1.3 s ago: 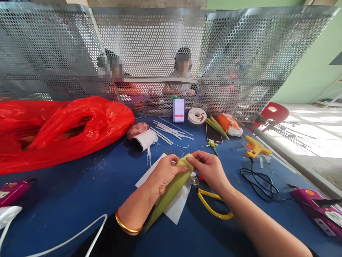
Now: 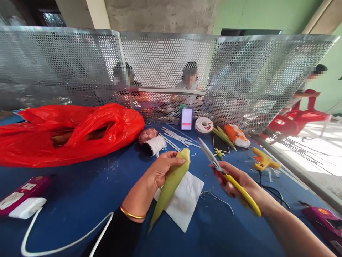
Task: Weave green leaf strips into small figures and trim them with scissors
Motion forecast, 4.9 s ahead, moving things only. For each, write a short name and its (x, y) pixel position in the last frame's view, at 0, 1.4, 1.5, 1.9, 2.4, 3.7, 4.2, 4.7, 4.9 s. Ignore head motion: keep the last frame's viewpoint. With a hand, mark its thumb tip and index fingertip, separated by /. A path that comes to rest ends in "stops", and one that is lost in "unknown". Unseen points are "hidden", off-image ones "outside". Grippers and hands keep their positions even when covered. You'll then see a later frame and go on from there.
long green leaf husk: (170, 186) (177, 194) (177, 194) (176, 195) (175, 195) (175, 200) stops
scissors with yellow and red handles: (227, 176) (224, 183) (224, 183) (223, 186) (221, 186) (220, 190) stops
left hand: (186, 161)/(182, 157) (197, 172)/(191, 166) (197, 169)/(192, 166) (194, 168)/(192, 168) (193, 169)/(192, 169) (194, 175)/(196, 174) (192, 170)/(193, 173) stops
right hand: (224, 185)/(210, 168) (219, 193)/(207, 181) (218, 193)/(207, 181) (214, 196)/(206, 183) (211, 192)/(209, 193) (211, 203)/(207, 190) (210, 195)/(209, 194) (211, 194)/(210, 196) (210, 195)/(210, 197)

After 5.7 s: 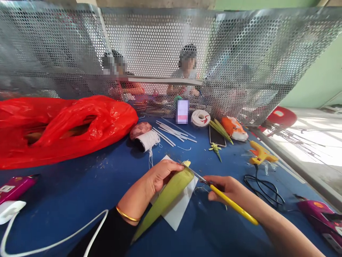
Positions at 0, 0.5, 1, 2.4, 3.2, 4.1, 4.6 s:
long green leaf husk: (166, 198) (167, 192) (169, 185) (182, 191) (204, 161) (216, 153) (187, 147)
scissors with yellow and red handles: (214, 188) (211, 177) (207, 179) (216, 188) stops
left hand: (185, 168)/(186, 170) (182, 158)/(182, 159) (178, 152)/(178, 154) (181, 153)/(181, 159) (165, 146)/(165, 150) (188, 168)/(192, 162) (166, 139)/(164, 141)
right hand: (204, 193)/(200, 190) (208, 179)/(208, 169) (211, 181)/(208, 173) (188, 161)/(191, 162) (224, 141)/(225, 145) (243, 137)/(245, 136) (208, 149)/(210, 148)

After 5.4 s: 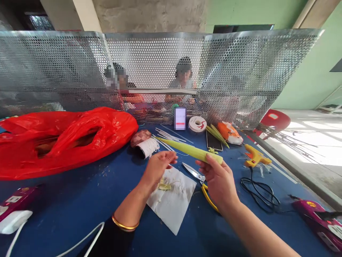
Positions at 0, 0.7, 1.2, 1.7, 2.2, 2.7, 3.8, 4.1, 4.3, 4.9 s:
long green leaf husk: (191, 151) (172, 202) (168, 209) (163, 214) (164, 217) (173, 208) (192, 200) (193, 193) (193, 192) (194, 188)
left hand: (171, 149)/(172, 154) (191, 176)/(188, 173) (194, 172)/(188, 176) (192, 171)/(188, 174) (189, 170)/(187, 174) (177, 156)/(177, 161) (181, 160)/(178, 163) (181, 161)/(180, 163) (185, 166)/(184, 165) (190, 173)/(187, 169)
right hand: (205, 155)/(206, 155) (188, 162)/(185, 167) (188, 166)/(190, 171) (187, 166)/(188, 174) (194, 163)/(195, 171) (179, 174)/(177, 177) (181, 171)/(183, 176) (184, 170)/(189, 173) (184, 170)/(189, 172) (189, 164)/(193, 169)

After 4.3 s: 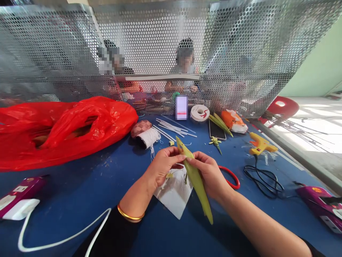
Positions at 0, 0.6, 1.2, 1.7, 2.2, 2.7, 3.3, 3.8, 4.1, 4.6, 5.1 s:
long green leaf husk: (196, 180) (196, 176) (189, 168) (186, 156) (178, 142) (168, 144) (170, 152) (168, 151) (165, 149) (155, 144) (162, 148)
white wipe: (174, 190) (174, 190) (174, 190) (174, 190) (174, 190) (174, 190) (175, 183) (186, 179) (182, 178) (188, 193) (193, 189)
left hand: (187, 155)/(186, 154) (192, 161)/(189, 158) (192, 161)/(189, 159) (190, 163)/(189, 156) (183, 153)/(181, 151) (175, 149)/(177, 147) (171, 154)/(174, 150) (169, 153)/(172, 149) (166, 151)/(169, 147) (156, 143)/(156, 147) (160, 147)/(160, 152)
right hand: (186, 158)/(191, 161) (191, 152)/(195, 157) (189, 154)/(195, 157) (190, 154)/(194, 157) (186, 159)/(188, 159) (183, 171)/(177, 165) (194, 167)/(191, 169) (202, 157)/(194, 155) (208, 160)/(200, 158) (208, 175)/(207, 183) (205, 176)/(209, 179)

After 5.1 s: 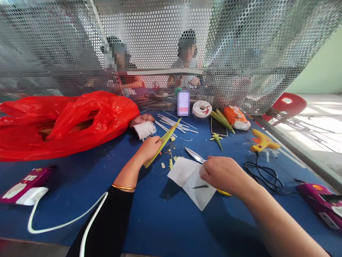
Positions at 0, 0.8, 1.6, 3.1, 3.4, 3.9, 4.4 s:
long green leaf husk: (163, 143) (166, 140) (201, 146) (186, 150) (180, 146) (180, 165) (190, 161)
white wipe: (192, 182) (188, 179) (200, 166) (201, 159) (201, 172) (190, 146) (192, 149)
left hand: (161, 141)/(161, 147) (164, 142)/(166, 147) (186, 153)/(185, 157) (189, 152)/(187, 155) (181, 148)/(183, 150) (187, 157)/(187, 153) (189, 155)/(194, 158)
right hand: (204, 171)/(208, 174) (187, 163)/(183, 163) (192, 144)/(191, 145) (195, 144)/(194, 145) (194, 156)/(198, 162) (196, 148)/(196, 143) (199, 148)/(194, 150)

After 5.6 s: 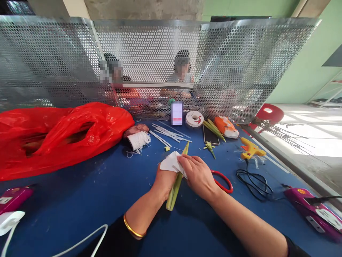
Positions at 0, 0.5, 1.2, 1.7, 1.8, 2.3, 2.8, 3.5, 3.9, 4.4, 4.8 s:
long green leaf husk: (177, 180) (174, 164) (158, 154) (162, 156) (164, 157) (175, 155) (163, 174) stops
white wipe: (173, 163) (169, 165) (169, 195) (194, 220) stops
left hand: (185, 161)/(182, 157) (178, 157)/(174, 158) (157, 150)/(157, 143) (162, 155)/(160, 148) (164, 155)/(163, 149) (163, 149)/(148, 139) (177, 167)/(182, 168) (177, 167)/(180, 169) (178, 167)/(180, 169) (178, 166)/(181, 166) (177, 164)/(179, 166)
right hand: (186, 170)/(175, 162) (173, 180)/(169, 180) (175, 195)/(178, 200) (170, 179)/(181, 176) (171, 176)/(175, 171) (189, 156)/(187, 160) (186, 162)/(186, 164) (240, 155)/(248, 154) (244, 157)/(249, 158) (242, 156)/(250, 158) (184, 161)/(186, 159)

